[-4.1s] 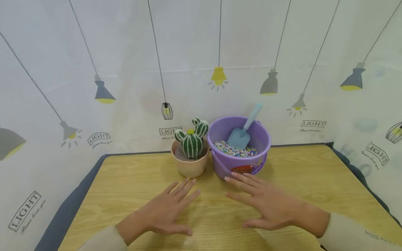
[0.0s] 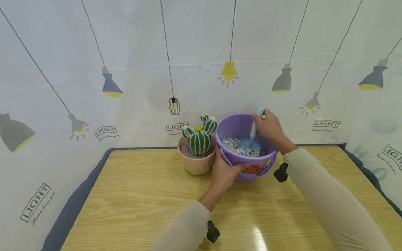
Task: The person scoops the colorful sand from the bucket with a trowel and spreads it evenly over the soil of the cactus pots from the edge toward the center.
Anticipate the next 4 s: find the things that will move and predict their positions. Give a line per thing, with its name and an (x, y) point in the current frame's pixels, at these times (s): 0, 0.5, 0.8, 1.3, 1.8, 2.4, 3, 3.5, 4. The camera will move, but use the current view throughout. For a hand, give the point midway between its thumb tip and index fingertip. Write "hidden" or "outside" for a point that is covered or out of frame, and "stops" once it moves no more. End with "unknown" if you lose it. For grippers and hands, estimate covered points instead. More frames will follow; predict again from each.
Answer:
light blue plastic trowel: (252, 137) (253, 138) (251, 139) (250, 137) (249, 133) (251, 131) (257, 128) (261, 130) (264, 137)
left hand: (230, 149) (230, 149) (230, 148) (231, 148) (231, 148) (230, 149) (225, 152) (207, 155) (190, 149)
right hand: (253, 116) (252, 118) (253, 118) (253, 118) (256, 115) (260, 112) (269, 109) (279, 110) (286, 119)

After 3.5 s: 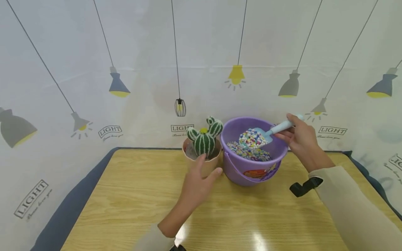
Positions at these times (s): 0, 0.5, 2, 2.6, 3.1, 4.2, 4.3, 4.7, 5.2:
light blue plastic trowel: (267, 134) (269, 141) (266, 157) (263, 164) (260, 170) (254, 176) (253, 176) (250, 176) (249, 176)
cactus in a peach pot: (203, 153) (203, 154) (200, 158) (199, 163) (199, 167) (202, 186) (202, 187) (203, 190) (204, 193)
left hand: (212, 158) (195, 151) (197, 151) (195, 156) (192, 158) (192, 171) (193, 171) (194, 173) (195, 175)
right hand: (285, 115) (293, 124) (288, 142) (288, 148) (284, 154) (275, 159) (275, 159) (272, 157) (270, 156)

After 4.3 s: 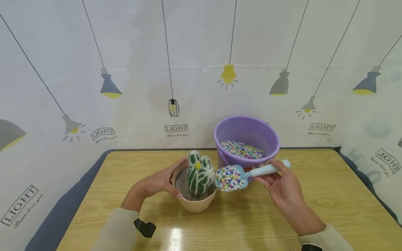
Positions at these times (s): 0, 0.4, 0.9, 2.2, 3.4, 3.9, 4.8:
light blue plastic trowel: (247, 174) (244, 175) (242, 175) (238, 170) (237, 167) (238, 169) (237, 163)
left hand: (187, 172) (189, 174) (190, 176) (190, 175) (193, 178) (191, 176) (189, 175)
right hand: (267, 157) (264, 156) (263, 155) (257, 149) (254, 147) (254, 148) (250, 140)

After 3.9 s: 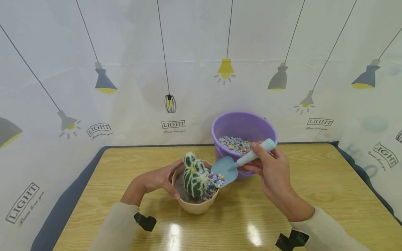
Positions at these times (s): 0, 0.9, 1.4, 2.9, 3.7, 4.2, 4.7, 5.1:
light blue plastic trowel: (235, 165) (234, 159) (241, 146) (249, 125) (244, 129) (243, 130) (247, 138) (245, 138)
right hand: (252, 144) (248, 136) (259, 125) (261, 104) (252, 111) (250, 113) stops

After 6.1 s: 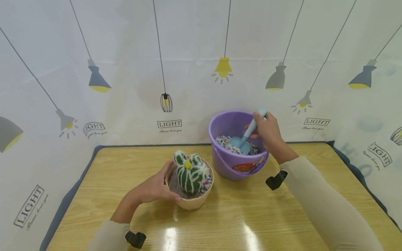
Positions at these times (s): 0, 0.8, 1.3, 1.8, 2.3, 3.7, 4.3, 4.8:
light blue plastic trowel: (244, 139) (242, 135) (241, 130) (244, 126) (250, 124) (259, 131) (260, 140) (260, 149)
right hand: (253, 114) (253, 115) (259, 113) (264, 111) (273, 109) (285, 118) (286, 127) (283, 135)

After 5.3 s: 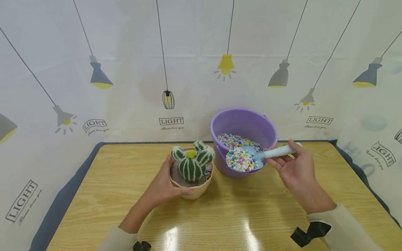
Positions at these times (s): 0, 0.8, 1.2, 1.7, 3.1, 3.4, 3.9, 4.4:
light blue plastic trowel: (260, 155) (249, 167) (245, 169) (242, 168) (238, 167) stops
right hand: (285, 140) (275, 152) (271, 153) (268, 152) (264, 149) stops

